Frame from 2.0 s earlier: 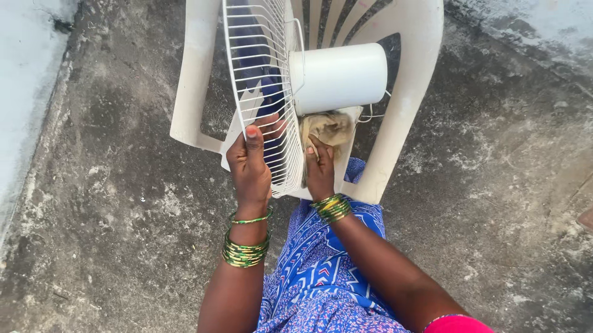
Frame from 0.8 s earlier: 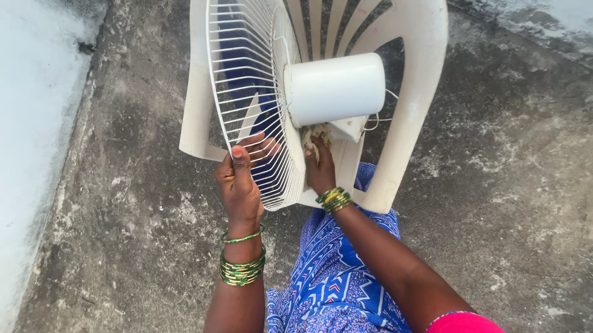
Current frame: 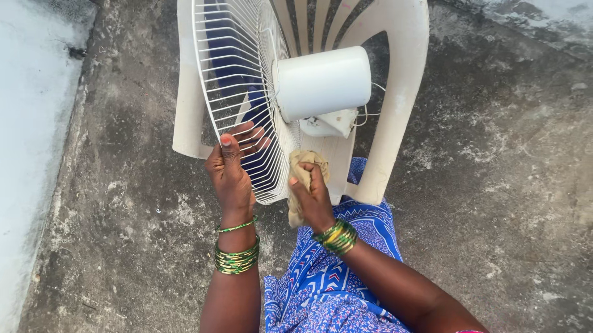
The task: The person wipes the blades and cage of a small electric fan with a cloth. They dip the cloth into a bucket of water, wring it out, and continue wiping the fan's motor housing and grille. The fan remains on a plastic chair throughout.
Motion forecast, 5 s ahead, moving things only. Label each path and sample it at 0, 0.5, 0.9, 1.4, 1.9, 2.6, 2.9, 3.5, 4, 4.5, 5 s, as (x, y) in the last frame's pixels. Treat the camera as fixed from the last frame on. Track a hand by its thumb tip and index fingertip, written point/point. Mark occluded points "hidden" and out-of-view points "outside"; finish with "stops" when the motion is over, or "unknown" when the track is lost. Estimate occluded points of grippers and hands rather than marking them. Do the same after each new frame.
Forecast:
white electric fan with blue blades: (275, 93) (269, 96) (254, 101) (227, 121) (207, 144) stops
beige cloth: (306, 176) (306, 151) (348, 147) (329, 135) (346, 121) (327, 117) (329, 115) (325, 127) (320, 129) (313, 138) (312, 101)
left hand: (227, 136)/(251, 129) (218, 141)/(242, 135) (192, 156)/(217, 146) (184, 173)/(166, 155) (159, 193)/(147, 197) (151, 191)/(143, 201) (150, 190)/(142, 199) (150, 185)/(144, 196) (150, 181)/(141, 192) (150, 180)/(143, 196) (155, 180)/(137, 185)
right hand: (292, 180)/(297, 167) (300, 171)/(304, 157) (370, 115)/(366, 118) (321, 105)/(331, 102) (369, 102)/(359, 96) (300, 135)/(297, 120) (310, 125)/(307, 111) (306, 139)/(302, 121) (296, 147)/(289, 133) (299, 152)/(292, 137) (264, 138)/(286, 95)

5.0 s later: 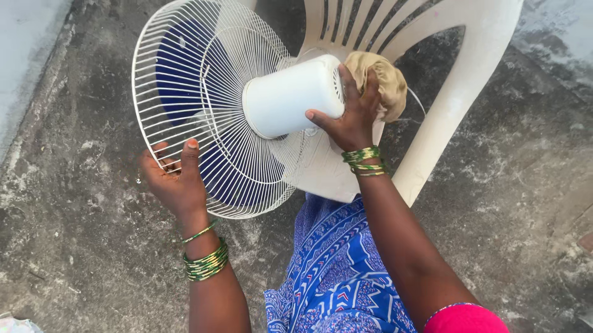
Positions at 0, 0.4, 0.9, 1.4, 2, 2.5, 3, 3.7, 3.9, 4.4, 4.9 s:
white electric fan with blue blades: (250, 108) (260, 100) (258, 100) (261, 98) (260, 99) (260, 99) (259, 97) (260, 98) (259, 97) (259, 99) (260, 94)
beige cloth: (380, 83) (368, 56) (380, 113) (370, 96) (352, 167) (370, 138) (369, 131) (366, 141) (365, 142) (363, 142) (360, 139)
left hand: (193, 140)/(165, 143) (338, 123)/(320, 46) (333, 110)/(326, 50) (340, 101)/(332, 44) (335, 109)/(334, 47) (338, 103)/(331, 45) (336, 105)/(331, 46) (337, 105)/(333, 47) (337, 105)/(331, 46) (334, 105)/(329, 47) (337, 104)/(333, 44)
right hand: (315, 115)/(350, 72) (321, 100)/(352, 53) (396, 125)/(401, 117) (319, 129)/(325, 111) (367, 163)/(372, 164) (343, 110)/(345, 99) (356, 116)/(357, 103) (344, 121)/(345, 106) (336, 130)/(333, 116) (339, 143)/(333, 131) (332, 121)/(316, 123)

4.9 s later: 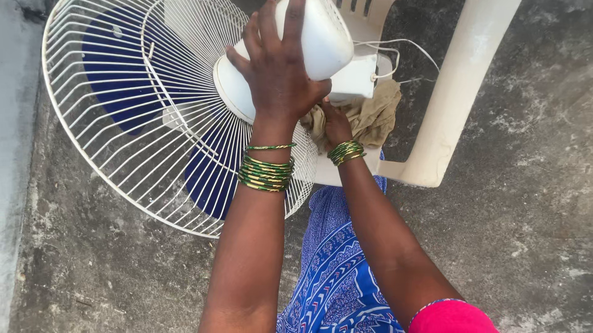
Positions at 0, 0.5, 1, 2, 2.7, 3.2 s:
white electric fan with blue blades: (223, 87) (226, 83) (226, 83) (234, 101) (283, 99) (328, 98)
beige cloth: (365, 115) (367, 113) (367, 113) (371, 117) (374, 124) (378, 131)
left hand: (324, 79)/outside (326, 74)/outside (325, 74)/outside (134, 153)/(103, 145) (210, 168)/(207, 141) (265, 154)/(256, 127)
right hand: (327, 101)/(309, 106) (319, 95)/(308, 98) (311, 98)/(316, 98) (326, 96)/(323, 99) (342, 112)/(338, 108) (333, 123)/(340, 122)

